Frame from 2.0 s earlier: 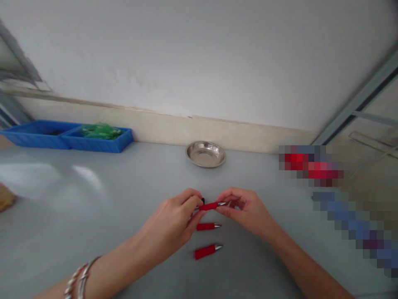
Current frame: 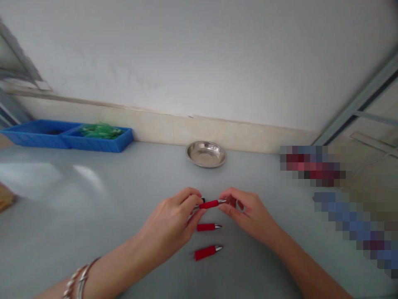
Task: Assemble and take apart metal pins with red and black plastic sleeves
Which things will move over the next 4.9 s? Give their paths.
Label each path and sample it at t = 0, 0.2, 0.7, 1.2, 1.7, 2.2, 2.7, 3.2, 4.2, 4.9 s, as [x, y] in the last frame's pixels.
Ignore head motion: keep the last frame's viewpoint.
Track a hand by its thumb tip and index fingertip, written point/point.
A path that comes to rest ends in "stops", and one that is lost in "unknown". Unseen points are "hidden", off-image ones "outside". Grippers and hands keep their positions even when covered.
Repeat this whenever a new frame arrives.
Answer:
red plastic sleeve: [210, 204] [210, 205] [210, 208] [211, 209] [206, 210] [202, 213] [203, 218] stops
silver metal pin tip: [222, 201] [221, 204] [220, 206] [221, 206] [218, 209] [213, 213] stops
left hand: [201, 209]/[204, 209] [202, 208]/[204, 210] [202, 213]/[204, 214] [204, 212]/[205, 215] [199, 212]/[200, 212] [194, 213]/[195, 215] [189, 208]/[193, 207] [187, 211]/[191, 208] [194, 209]/[196, 208] [198, 210]/[202, 209]
right hand: [217, 206]/[218, 206] [219, 203]/[227, 218] [218, 206]/[222, 216] [219, 203]/[226, 217] [226, 193]/[226, 200] [229, 196]/[229, 187] [229, 201]/[227, 200] [228, 199]/[225, 198] [220, 203]/[218, 200] [217, 209]/[219, 206]

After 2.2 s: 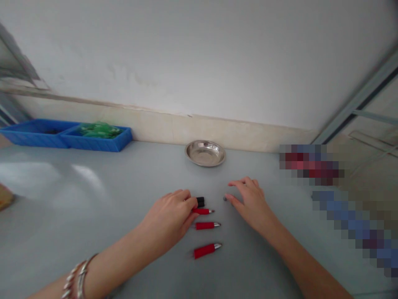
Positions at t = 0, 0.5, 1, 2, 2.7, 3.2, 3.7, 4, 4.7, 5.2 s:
silver metal pin tip: [225, 199] [226, 199] [225, 198] [220, 199] [220, 202] stops
left hand: [193, 212]/[194, 214] [188, 207]/[192, 206] [186, 209]/[190, 207] [193, 208]/[196, 206] [197, 208]/[201, 207] stops
right hand: [229, 194]/[228, 186] [228, 199]/[226, 198] [227, 198]/[225, 197] [219, 201]/[217, 199] [216, 207]/[218, 204] [216, 202]/[218, 213] [217, 205]/[218, 205] [216, 203]/[218, 206] [217, 203]/[219, 208] [215, 206]/[215, 202]

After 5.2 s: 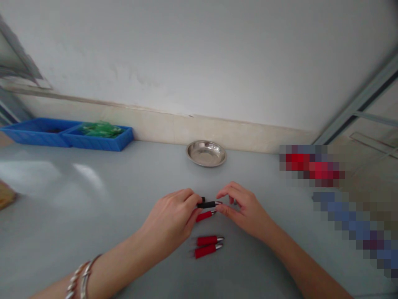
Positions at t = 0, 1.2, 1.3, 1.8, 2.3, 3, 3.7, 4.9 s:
black plastic sleeve: [203, 199] [198, 201] [198, 200] [210, 198] [211, 200] stops
silver metal pin tip: [218, 203] [211, 208] stops
silver metal pin tip: hidden [237, 201] [236, 201] [224, 198] [226, 197] [224, 199] stops
left hand: [195, 209]/[200, 207] [186, 203]/[189, 202] [186, 203]/[189, 202] [197, 201]/[199, 201] [199, 204]/[201, 205] stops
right hand: [216, 206]/[216, 202] [237, 203]/[235, 203] [237, 203]/[234, 203] [222, 202]/[223, 200] [222, 200]/[224, 198] [220, 204]/[220, 200] [220, 203]/[217, 202] [220, 199]/[222, 211]

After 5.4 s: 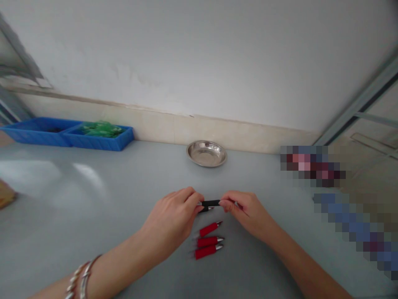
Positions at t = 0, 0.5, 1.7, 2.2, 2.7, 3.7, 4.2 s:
red plastic sleeve: [208, 229] [208, 229] [208, 229] [208, 229] [208, 229] [208, 229] [210, 221]
metal pin with red sleeve: [206, 251] [206, 251] [206, 251] [206, 251] [206, 251] [206, 251] [208, 243]
black plastic sleeve: [211, 203] [211, 203] [203, 204] [204, 205] [203, 204] [201, 200] [205, 199]
silver metal pin tip: [221, 203] [222, 201] [214, 202] [215, 203] [213, 202] [211, 198] [211, 199]
left hand: [198, 206]/[202, 206] [198, 206]/[201, 207] [192, 208]/[194, 210] [192, 207]/[195, 208] [191, 207]/[195, 207] [206, 277]/[222, 247] [206, 247]/[216, 239]
right hand: [219, 200]/[223, 213] [218, 201]/[221, 213] [216, 207]/[217, 198] [218, 206]/[216, 202] stops

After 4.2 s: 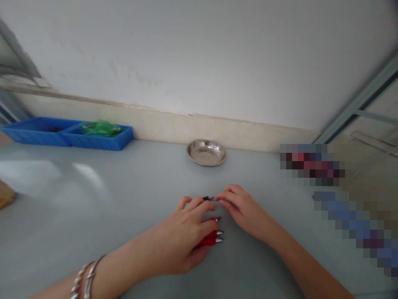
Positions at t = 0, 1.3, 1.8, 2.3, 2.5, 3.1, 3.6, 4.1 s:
red plastic sleeve: [210, 220] [205, 212] [206, 206] [205, 204] [205, 203] stops
metal pin with red sleeve: [211, 235] [206, 217] [204, 213] [204, 209] [203, 208] [203, 207] [206, 206] [209, 205]
metal pin with red sleeve: [208, 242] [203, 223] [201, 219] [201, 214] [201, 212] [200, 211] [201, 212] [202, 214]
black plastic sleeve: hidden [208, 205] [207, 202] [206, 199] [206, 198] [205, 197] stops
black plastic sleeve: [205, 199] [204, 200] [200, 197] [200, 195] [200, 193] [200, 193] stops
silver metal pin tip: [218, 218] [214, 210] [213, 204] [212, 203] stops
silver metal pin tip: hidden [213, 207] [210, 201] [209, 199] stops
left hand: [206, 246]/[217, 238] [199, 227]/[210, 212] [198, 221]/[209, 207] [199, 214]/[207, 207] [198, 213]/[207, 206] [196, 213]/[206, 205] [195, 214]/[207, 208] [199, 216]/[206, 215]

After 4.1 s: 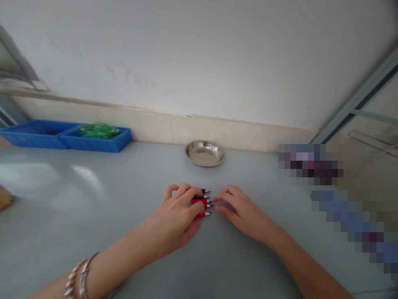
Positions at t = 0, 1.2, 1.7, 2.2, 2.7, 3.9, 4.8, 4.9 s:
metal pin with red sleeve: [200, 215] [201, 219] [204, 215] [211, 206] [213, 204] [210, 201] [212, 204] [212, 204]
left hand: [198, 217]/[204, 215] [201, 219]/[203, 218] [206, 217]/[206, 218] [206, 214]/[206, 208] [205, 210]/[201, 213] stops
right hand: [217, 208]/[212, 205] [217, 205]/[212, 202] [212, 212]/[214, 220] [218, 200]/[226, 215] [220, 196]/[227, 215] [216, 202]/[216, 201] [220, 194]/[227, 212] [220, 196]/[227, 212]

